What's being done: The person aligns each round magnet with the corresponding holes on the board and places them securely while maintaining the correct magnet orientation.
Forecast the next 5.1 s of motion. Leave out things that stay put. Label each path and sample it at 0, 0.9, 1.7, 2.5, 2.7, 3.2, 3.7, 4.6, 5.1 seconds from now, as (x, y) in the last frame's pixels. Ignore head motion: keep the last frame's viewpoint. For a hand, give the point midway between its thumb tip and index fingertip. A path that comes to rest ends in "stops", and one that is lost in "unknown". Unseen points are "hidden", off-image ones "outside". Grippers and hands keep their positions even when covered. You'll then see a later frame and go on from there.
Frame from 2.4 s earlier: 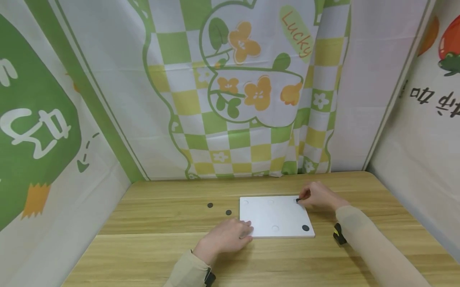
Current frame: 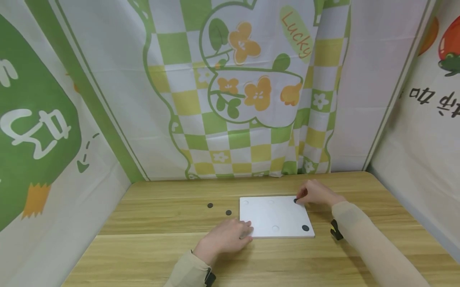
right hand: (289, 199) (289, 199) (293, 197) (299, 196) (301, 196) (308, 197) (313, 199) (321, 199) (324, 198)

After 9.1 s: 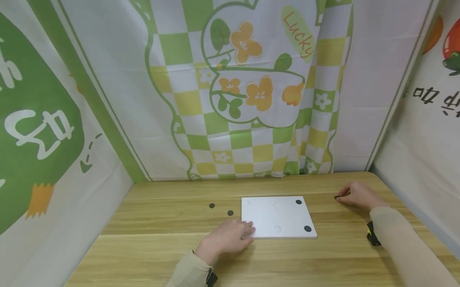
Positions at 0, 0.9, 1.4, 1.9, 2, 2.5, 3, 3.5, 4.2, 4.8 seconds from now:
round black magnet: (336, 197) (336, 197) (336, 197) (336, 197) (336, 197) (336, 198) (336, 197) (332, 197) (322, 196) (313, 195)
right hand: (328, 197) (328, 197) (329, 197) (328, 197) (328, 197) (328, 198) (328, 198) (324, 197) (315, 196) (307, 196)

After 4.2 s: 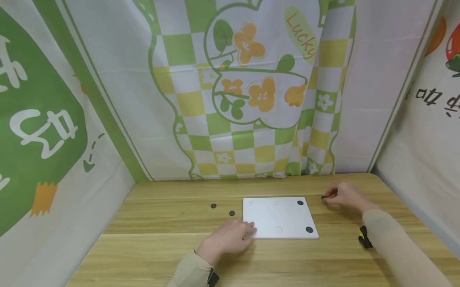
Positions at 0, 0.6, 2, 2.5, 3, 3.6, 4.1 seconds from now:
round black magnet: (323, 197) (314, 196) (298, 198) (294, 198) (290, 198) (286, 199) (283, 199)
right hand: (317, 197) (308, 197) (292, 198) (287, 198) (284, 198) (280, 198) (277, 199)

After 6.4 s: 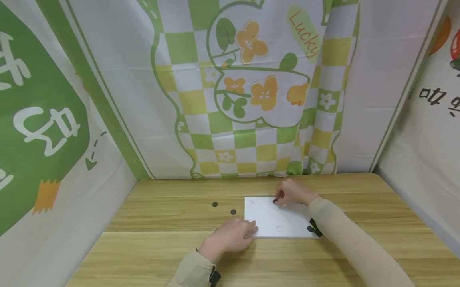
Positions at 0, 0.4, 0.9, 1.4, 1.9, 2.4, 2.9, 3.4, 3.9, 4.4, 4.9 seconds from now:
right hand: (269, 200) (269, 200) (269, 200) (270, 200) (275, 202) (282, 210) (287, 221) (290, 229) stops

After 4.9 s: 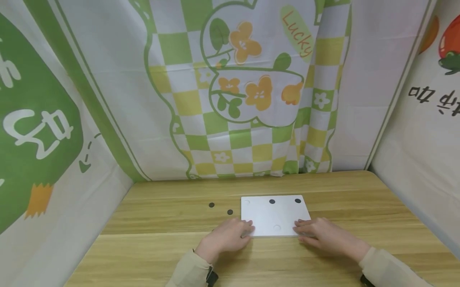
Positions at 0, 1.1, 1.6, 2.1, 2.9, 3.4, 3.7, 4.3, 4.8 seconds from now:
left hand: (246, 230) (234, 228) (227, 225) (222, 224) (216, 226) (213, 228) (211, 229) stops

